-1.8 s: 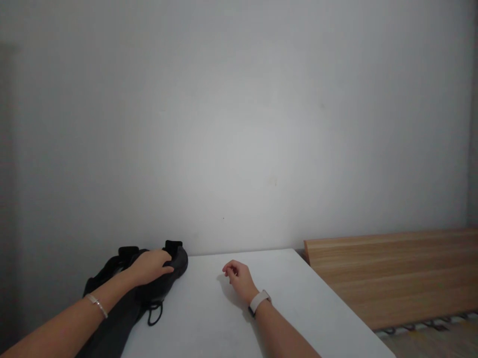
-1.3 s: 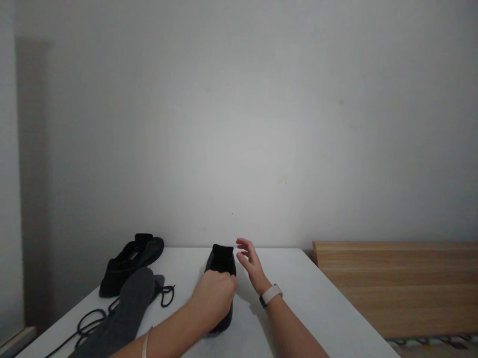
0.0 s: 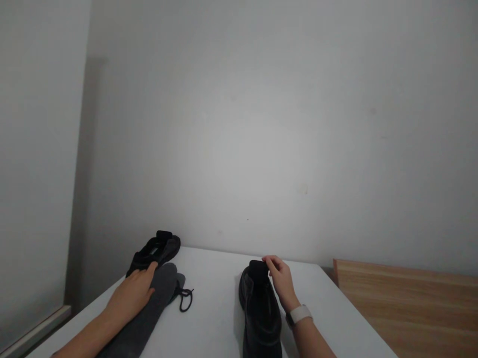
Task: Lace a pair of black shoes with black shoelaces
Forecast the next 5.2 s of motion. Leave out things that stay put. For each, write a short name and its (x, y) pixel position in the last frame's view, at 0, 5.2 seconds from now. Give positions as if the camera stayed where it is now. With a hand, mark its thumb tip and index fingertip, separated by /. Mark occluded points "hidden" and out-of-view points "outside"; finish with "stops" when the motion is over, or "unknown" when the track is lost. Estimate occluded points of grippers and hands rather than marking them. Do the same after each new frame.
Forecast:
left hand: (149, 286)/(157, 269) (205, 281)/(206, 282)

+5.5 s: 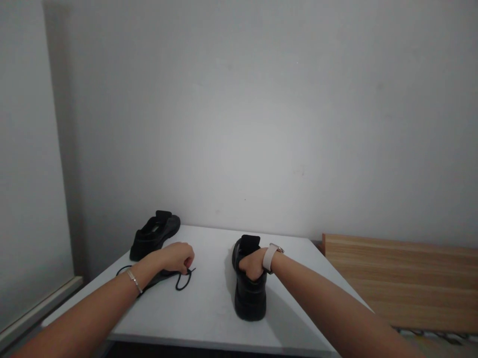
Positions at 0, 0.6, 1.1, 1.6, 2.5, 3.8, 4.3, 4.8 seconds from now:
black shoe: (250, 282) (255, 283) (255, 283) (255, 283) (255, 283) (255, 283) (247, 289) (243, 298)
black shoelace: (183, 279) (184, 282) (193, 268) (215, 249) (208, 253) (226, 248) (243, 242) (242, 247)
left hand: (183, 273)/(185, 270) (185, 272)/(186, 275) (188, 258)/(192, 260) (218, 222)/(217, 224) (216, 211)/(218, 213) (225, 221)/(222, 224) (240, 240)/(240, 245) (241, 249)/(241, 253)
right hand: (253, 282)/(254, 289) (228, 258)/(230, 257) (199, 268)/(199, 255) (219, 220)/(219, 218) (228, 225)/(222, 213) (262, 232)/(262, 233) (256, 241)/(255, 246) (247, 251)/(246, 256)

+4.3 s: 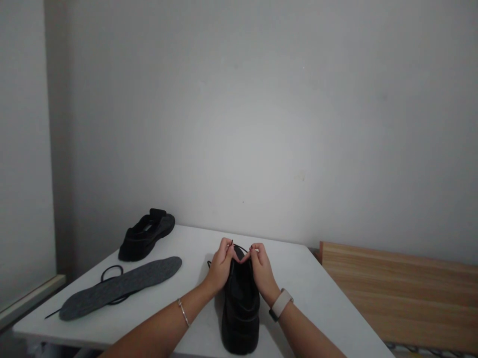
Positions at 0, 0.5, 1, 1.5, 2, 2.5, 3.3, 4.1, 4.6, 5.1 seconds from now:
black shoe: (241, 301) (236, 310) (235, 301) stops
black shoelace: (239, 247) (237, 253) (221, 255) (222, 252) (224, 252) (225, 254) (210, 277) (215, 268) (220, 264) (218, 265)
left hand: (235, 245)/(235, 249) (236, 254)/(236, 258) (217, 254)/(219, 257) (218, 265)/(221, 267) (223, 262)/(224, 266) (223, 262)/(225, 264) (229, 262)/(228, 269) (239, 248)/(241, 250) (245, 244)/(237, 236) (232, 245)/(230, 243)
right hand: (252, 246)/(250, 251) (243, 256)/(241, 262) (253, 264)/(251, 266) (254, 265)/(250, 268) (252, 267)/(248, 269) (252, 267)/(245, 269) unknown

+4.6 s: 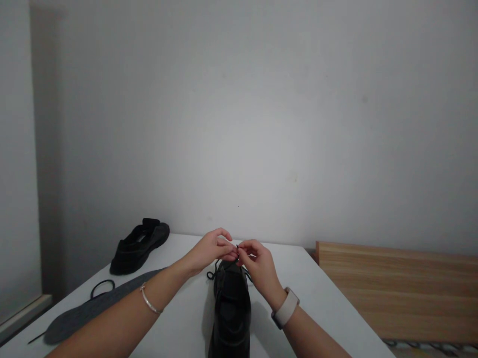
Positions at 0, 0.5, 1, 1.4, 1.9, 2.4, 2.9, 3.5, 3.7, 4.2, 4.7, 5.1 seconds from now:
black shoelace: (214, 271) (213, 273) (217, 269) (218, 266) (236, 234) (244, 249) (248, 224) (236, 224) (233, 223) (244, 231) (234, 256) (245, 265)
left hand: (239, 249)/(231, 242) (226, 251)/(225, 249) (223, 263)/(221, 262) unknown
right hand: (237, 249)/(237, 249) (235, 256)/(231, 259) (219, 295)/(220, 294) (217, 297)/(220, 296) (224, 291)/(225, 291) (246, 233)/(242, 238) (266, 175)/(258, 179) (254, 169)/(242, 178) (254, 169)/(242, 177) (259, 175)/(250, 175) (294, 186)/(300, 185) (312, 233)/(315, 229)

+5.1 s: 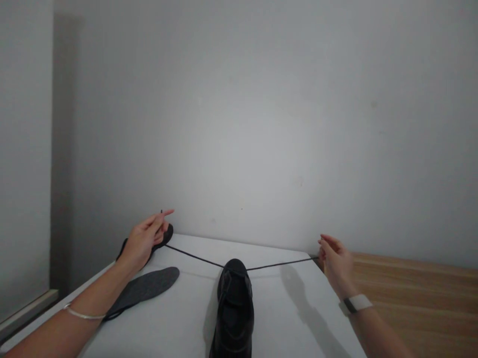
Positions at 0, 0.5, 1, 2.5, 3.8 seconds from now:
black shoelace: (249, 270) (248, 278) (242, 278) hidden (252, 277)
left hand: (166, 214)/(173, 211) (217, 275)/(218, 280) (219, 277)/(222, 280) (233, 281)/(235, 281) (230, 264)/(220, 273)
right hand: (318, 239)/(321, 236) (257, 282)/(252, 282) (254, 281)/(249, 282) (251, 287)/(240, 282) (248, 260)/(252, 265)

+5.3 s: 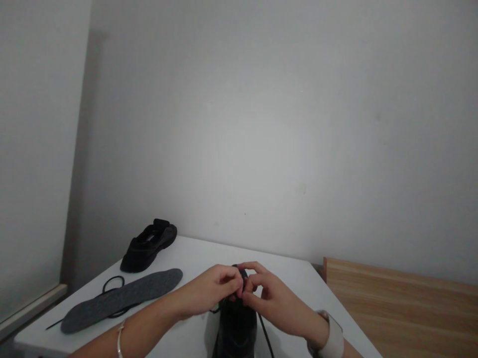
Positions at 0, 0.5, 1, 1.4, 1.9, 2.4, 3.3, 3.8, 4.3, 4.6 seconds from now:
black shoelace: (261, 323) (255, 295) (251, 274) (253, 279) (253, 288) (250, 289) hidden hidden (250, 270) (252, 271)
left hand: (247, 281)/(240, 298) (253, 275)/(249, 290) (210, 232)/(214, 228) (193, 235)/(194, 232) (224, 283)/(226, 288) (228, 286)/(230, 289) (230, 288)/(236, 288) (237, 284)/(245, 282) (243, 239)/(245, 243) (262, 249)/(260, 249)
right hand: (244, 296)/(247, 306) (244, 284)/(246, 292) (289, 251)/(282, 246) (299, 252)/(294, 248) (256, 289)/(256, 292) (257, 293)/(253, 295) (250, 290)/(239, 286) (254, 287)/(243, 283) (271, 242)/(270, 243) (259, 246)/(256, 246)

